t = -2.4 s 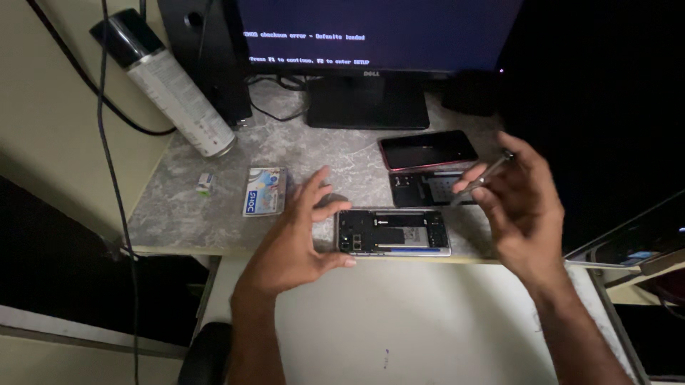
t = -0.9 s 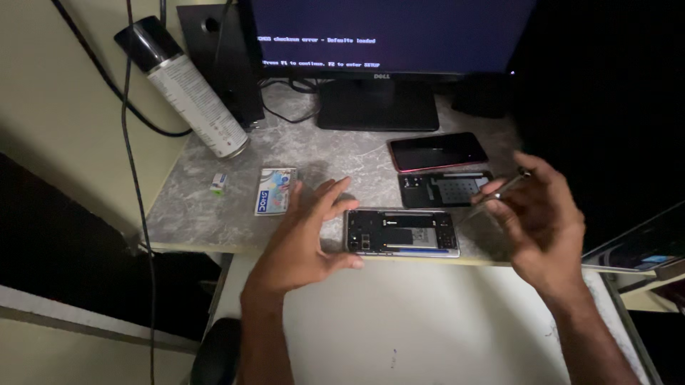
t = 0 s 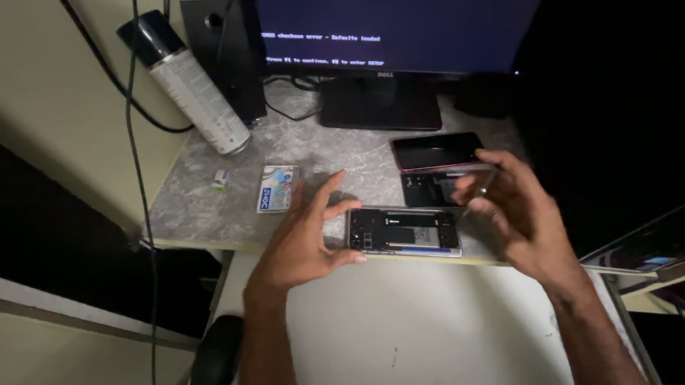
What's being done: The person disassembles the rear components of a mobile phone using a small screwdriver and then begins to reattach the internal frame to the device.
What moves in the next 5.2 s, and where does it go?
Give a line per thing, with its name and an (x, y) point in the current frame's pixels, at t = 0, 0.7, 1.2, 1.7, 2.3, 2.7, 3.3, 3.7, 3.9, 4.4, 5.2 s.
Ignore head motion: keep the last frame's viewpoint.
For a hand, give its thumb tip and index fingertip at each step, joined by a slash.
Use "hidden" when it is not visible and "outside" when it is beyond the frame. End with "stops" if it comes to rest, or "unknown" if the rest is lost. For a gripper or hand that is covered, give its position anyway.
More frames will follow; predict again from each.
small silver screwdriver: (479, 191) (475, 191) (475, 194) (476, 194) (478, 192) (498, 184) (455, 202) (457, 201) (500, 195) (484, 203) (473, 205)
left hand: (365, 259)/(339, 172) (365, 259)/(338, 170) (367, 257)/(340, 169) (367, 258)/(341, 169) (365, 260)/(339, 170) (364, 258)/(339, 169) (391, 233)/(384, 193) (381, 219)/(378, 209) (320, 202)/(327, 192) (315, 205)/(318, 183) (420, 236)/(413, 224)
right hand: (472, 207)/(475, 159) (472, 202)/(479, 155) (478, 197)/(483, 152) (475, 200)/(483, 150) (464, 208)/(486, 152) (490, 200)/(520, 139) (458, 207)/(485, 175) (463, 205)/(492, 176) (490, 202)/(519, 158) (481, 210)/(505, 162) (479, 206)/(507, 171)

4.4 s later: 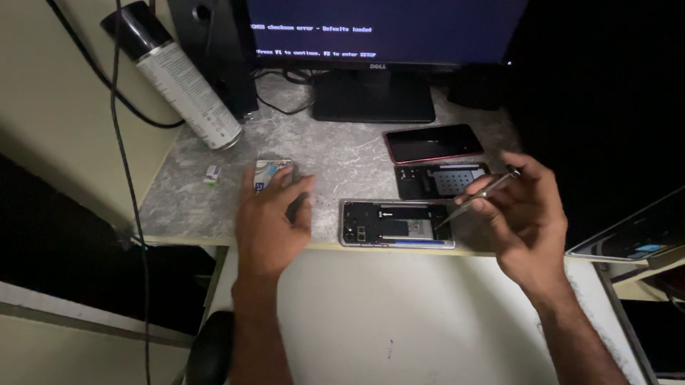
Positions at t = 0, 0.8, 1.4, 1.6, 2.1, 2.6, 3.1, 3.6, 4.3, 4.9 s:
small silver screwdriver: (479, 196) (469, 198) (498, 199) (496, 200) (466, 200) (477, 195) (422, 206) (415, 209) (416, 210) (422, 207)
left hand: (309, 199)/(313, 177) (416, 230)/(409, 217) (305, 199)/(315, 189) (310, 200)/(316, 186) (415, 235)/(408, 213) (318, 204)/(337, 191) (355, 253)/(344, 177) (357, 257)/(339, 170) (354, 258)/(345, 177) (373, 255)/(365, 221)
right hand: (477, 203)/(501, 154) (475, 199)/(503, 163) (502, 203)/(515, 158) (499, 205)/(515, 158) (476, 200)/(500, 167) (480, 198)/(511, 167) (426, 215)/(442, 165) (417, 220)/(429, 171) (418, 219)/(430, 173) (425, 216)/(443, 170)

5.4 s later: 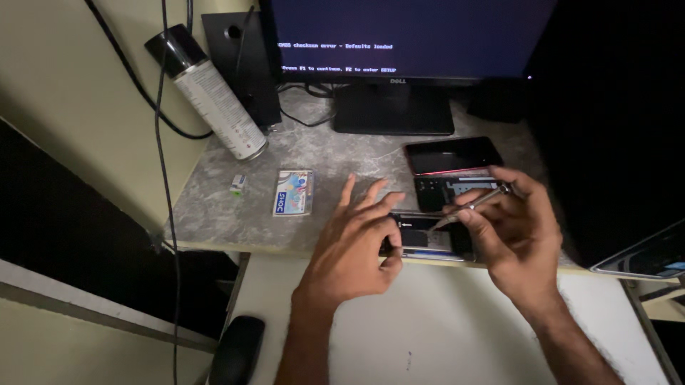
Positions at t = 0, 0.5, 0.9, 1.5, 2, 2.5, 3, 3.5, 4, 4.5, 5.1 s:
small silver screwdriver: (469, 207) (464, 208) (464, 210) (459, 212) (458, 213) (460, 184) (427, 182) (409, 184) (402, 183) stops
left hand: (388, 256)/(387, 255) (392, 246)/(392, 248) (387, 251)/(385, 246) (376, 250)/(380, 221) (335, 215)/(346, 199) (367, 238)/(356, 180) (374, 269)/(355, 174) (376, 269)/(351, 174) stops
right hand: (468, 214)/(493, 170) (464, 203)/(488, 161) (462, 207)/(488, 165) (456, 207)/(480, 165) (456, 210)/(480, 166) (457, 190)/(485, 143) (423, 191)/(443, 142) (399, 195)/(414, 149) (398, 186)/(394, 146) (401, 187)/(391, 136) (401, 184)/(397, 142)

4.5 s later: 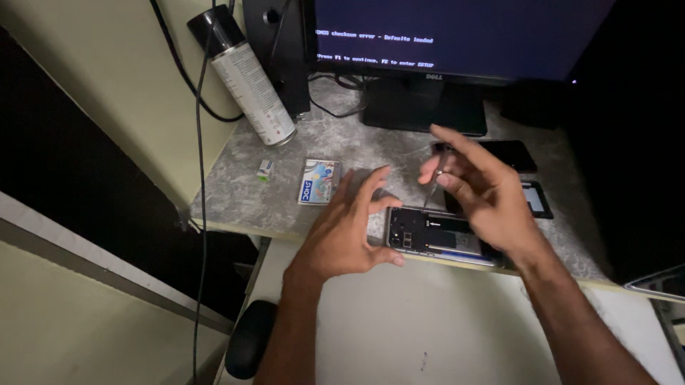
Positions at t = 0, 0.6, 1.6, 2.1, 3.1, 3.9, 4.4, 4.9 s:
small silver screwdriver: (437, 176) (437, 176) (440, 174) (440, 175) (457, 171) (463, 181) (461, 183) (467, 180)
right hand: (435, 184)/(428, 132) (433, 181)/(434, 138) (434, 183)/(437, 135) (428, 186)/(437, 139) (454, 181)/(474, 119) (459, 194)/(484, 138) (459, 195)/(482, 141) (465, 192)/(493, 137)

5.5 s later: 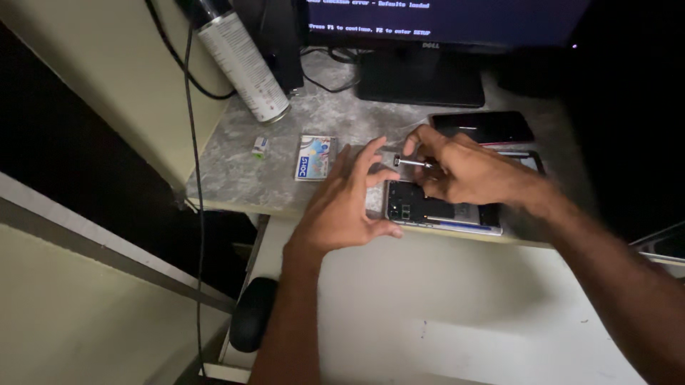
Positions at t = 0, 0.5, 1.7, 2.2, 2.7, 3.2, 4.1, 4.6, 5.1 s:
small silver screwdriver: (426, 166) (413, 176) (394, 143) (441, 137) (498, 151) (554, 187) (543, 208) (593, 185) (543, 201)
left hand: (401, 234)/(381, 136) (401, 239)/(371, 129) (346, 149)/(335, 117) (400, 221)/(373, 133) (404, 237)/(383, 137) (409, 244)/(381, 140) (416, 246)/(379, 140) (421, 235)/(373, 142) (409, 233)/(366, 141)
right hand: (424, 185)/(408, 150) (432, 194)/(418, 164) (383, 150)/(400, 131) (428, 157)/(431, 125) (487, 161)/(490, 134) (547, 211)/(551, 177) (536, 222)/(538, 203) (600, 179)/(577, 189) (551, 204)/(570, 192)

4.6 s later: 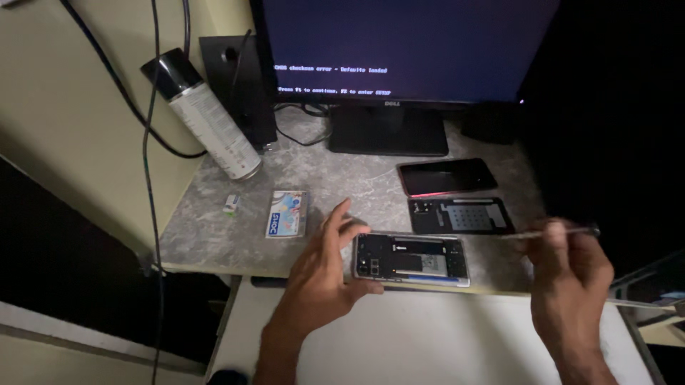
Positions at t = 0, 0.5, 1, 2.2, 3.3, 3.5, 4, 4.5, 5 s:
small silver screwdriver: (541, 233) (502, 247) (500, 246) (500, 246) (500, 246) (500, 246) (495, 240) (459, 246) (455, 247)
opened smartphone with exposed internals: (411, 259) (402, 256) (397, 244) (382, 221) stops
left hand: (390, 289)/(340, 199) (379, 287)/(333, 198) (368, 267)/(343, 173) (385, 236)/(378, 207) stops
right hand: (547, 227)/(530, 235) (510, 249)/(526, 236) (423, 290)/(436, 217) (405, 278)/(401, 256) (410, 278)/(412, 257) (493, 269)/(469, 231) (525, 269)/(509, 236) (468, 248)/(482, 221) (463, 246)/(477, 223)

